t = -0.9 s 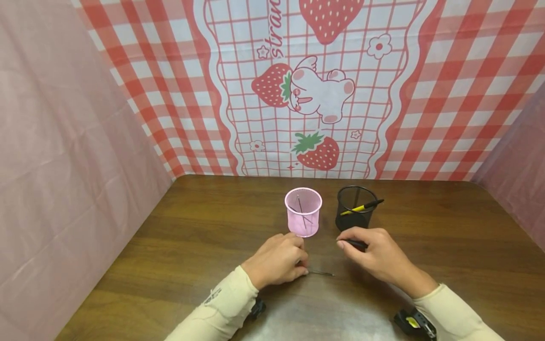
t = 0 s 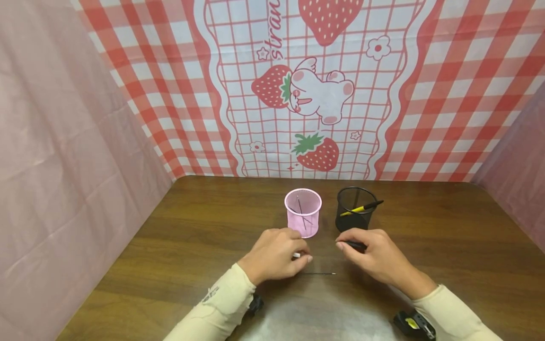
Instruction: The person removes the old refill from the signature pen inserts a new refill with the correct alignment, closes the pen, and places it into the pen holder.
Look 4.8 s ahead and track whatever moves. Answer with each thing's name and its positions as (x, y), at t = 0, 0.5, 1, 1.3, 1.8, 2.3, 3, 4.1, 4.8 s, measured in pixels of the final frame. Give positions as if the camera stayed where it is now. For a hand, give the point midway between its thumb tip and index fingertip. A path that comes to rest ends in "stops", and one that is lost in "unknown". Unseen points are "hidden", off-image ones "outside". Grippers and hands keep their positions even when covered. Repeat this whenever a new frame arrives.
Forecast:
thin pen refill: (301, 217) (301, 217) (301, 217) (301, 217) (301, 217) (301, 217) (305, 218) (304, 209) (302, 202)
left hand: (314, 255) (311, 241) (308, 218) (306, 206) (301, 198) (306, 201) (299, 207) (301, 203) (301, 200)

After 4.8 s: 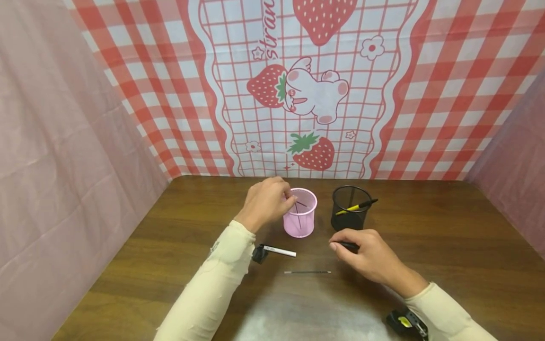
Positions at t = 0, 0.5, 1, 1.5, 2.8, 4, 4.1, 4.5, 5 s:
thin pen refill: (296, 201) (295, 196) (301, 197) (302, 203) (316, 232) (318, 221) (319, 222) (316, 219) (307, 230)
left hand: (296, 199) (296, 196) (300, 197) (300, 203) (316, 232) (333, 235) (332, 233) (324, 227) (313, 234)

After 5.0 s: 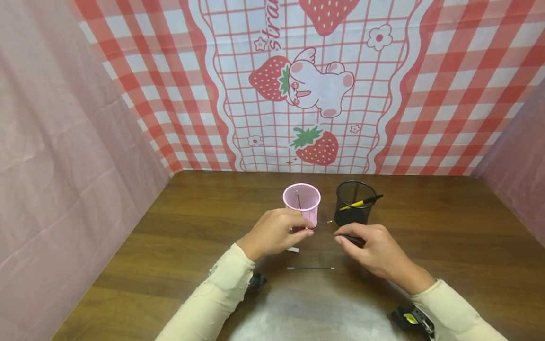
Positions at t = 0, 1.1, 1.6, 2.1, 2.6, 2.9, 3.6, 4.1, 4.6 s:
thin pen refill: (311, 227) (317, 235) (325, 236) (329, 240) (325, 234) (324, 234) (327, 238) stops
left hand: (317, 230) (321, 236) (326, 238) (331, 241) (317, 232) (315, 232) (325, 237) stops

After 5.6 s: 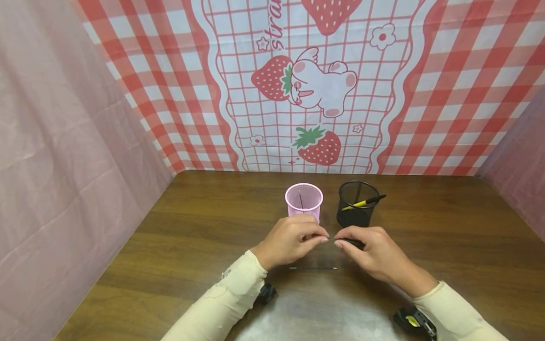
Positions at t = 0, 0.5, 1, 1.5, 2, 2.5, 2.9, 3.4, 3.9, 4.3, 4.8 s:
white pen barrel with black end: (295, 250) (295, 250) (295, 250) (295, 250) (295, 250) (291, 248) (291, 249) (292, 245) (294, 239) (296, 234) (301, 233)
left hand: (331, 239) (322, 230) (303, 235) (297, 240) (297, 244) (296, 248) (293, 249) (294, 245) (296, 239) (300, 234) (304, 233)

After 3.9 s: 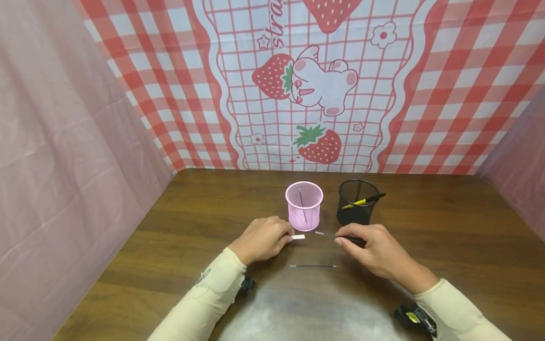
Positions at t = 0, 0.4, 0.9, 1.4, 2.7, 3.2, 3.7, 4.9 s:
white pen barrel with black end: (294, 237) (297, 232) (301, 231) (304, 231) (306, 234) (311, 237) (315, 240) (319, 242)
left hand: (296, 238) (300, 233) (304, 231) (306, 232) (310, 234) (314, 237) (318, 239) (322, 240)

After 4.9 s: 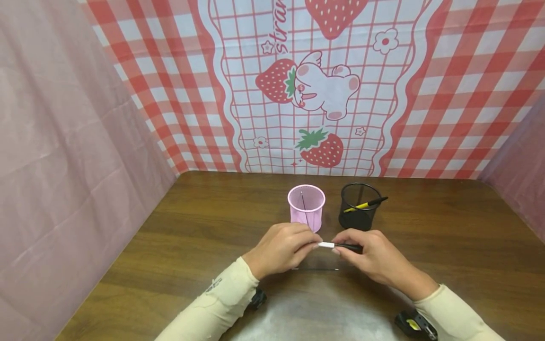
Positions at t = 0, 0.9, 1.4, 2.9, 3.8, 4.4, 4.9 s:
left hand: (324, 243) (317, 237) (313, 236) (316, 236) (317, 238) (318, 232) (310, 236)

